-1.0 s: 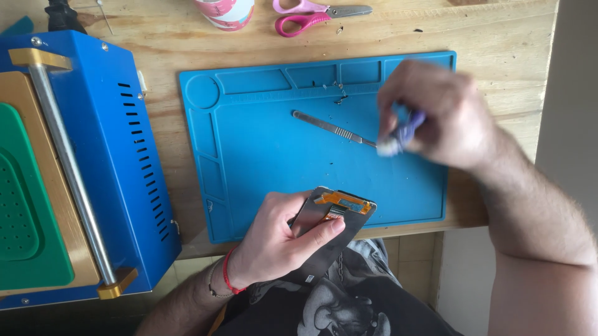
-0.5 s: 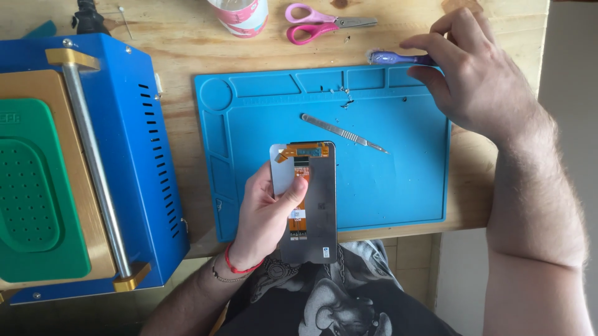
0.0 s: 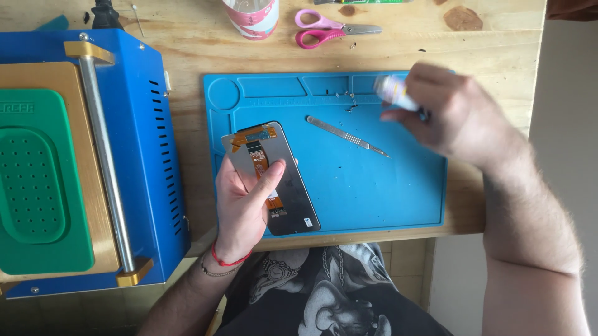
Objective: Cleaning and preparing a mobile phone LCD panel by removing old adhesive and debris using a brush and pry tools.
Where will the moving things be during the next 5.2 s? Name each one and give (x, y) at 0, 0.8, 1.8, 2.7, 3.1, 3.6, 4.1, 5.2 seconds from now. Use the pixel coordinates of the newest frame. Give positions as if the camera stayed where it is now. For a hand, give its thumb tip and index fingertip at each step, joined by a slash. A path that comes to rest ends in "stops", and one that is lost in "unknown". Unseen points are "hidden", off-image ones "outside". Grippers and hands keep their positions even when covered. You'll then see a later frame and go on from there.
phone LCD panel with orange flex cable: (274, 179) (272, 187) (275, 190) (282, 190) (283, 189) (288, 186) (283, 186) (291, 188)
purple and white toothbrush: (413, 105) (402, 94) (305, 68) (469, 35) stops
metal scalpel: (348, 136) (356, 108) (255, 105) stops
left hand: (279, 165)/(265, 142) (287, 174)/(264, 146) (286, 177)/(272, 159) (295, 178)/(281, 157) (296, 178)/(281, 158) (299, 176)/(283, 155) (296, 176)/(276, 154) (305, 176)/(292, 156)
right hand: (391, 106)/(408, 109) (386, 114)/(384, 104) (312, 80)/(295, 58) (362, 50)/(359, 47) (377, 38)/(380, 43) (485, 191)/(488, 198) (302, 190)/(298, 200) (499, 156)/(499, 178)

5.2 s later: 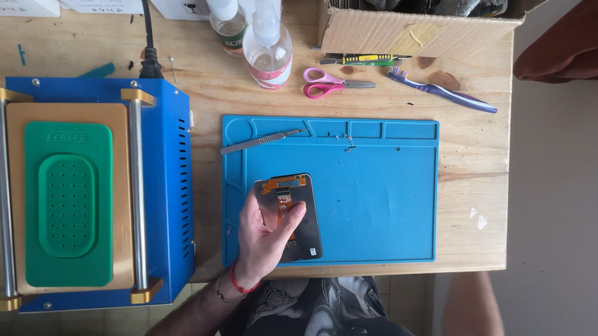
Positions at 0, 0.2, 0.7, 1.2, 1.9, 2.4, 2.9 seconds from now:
crumpled grey cloth: hidden hidden hidden (422, 79) (370, 153) (396, 155) (374, 130)
left hand: (302, 207)/(291, 189) (297, 212)/(288, 194) (296, 217)/(287, 193) (292, 215)/(280, 191) stops
right hand: (483, 198)/(484, 218) (557, 188)/(559, 189) (470, 14)/(481, 23) (386, 134)/(391, 92) (393, 162)/(392, 163) (400, 148)/(392, 150) (384, 143)/(368, 132)

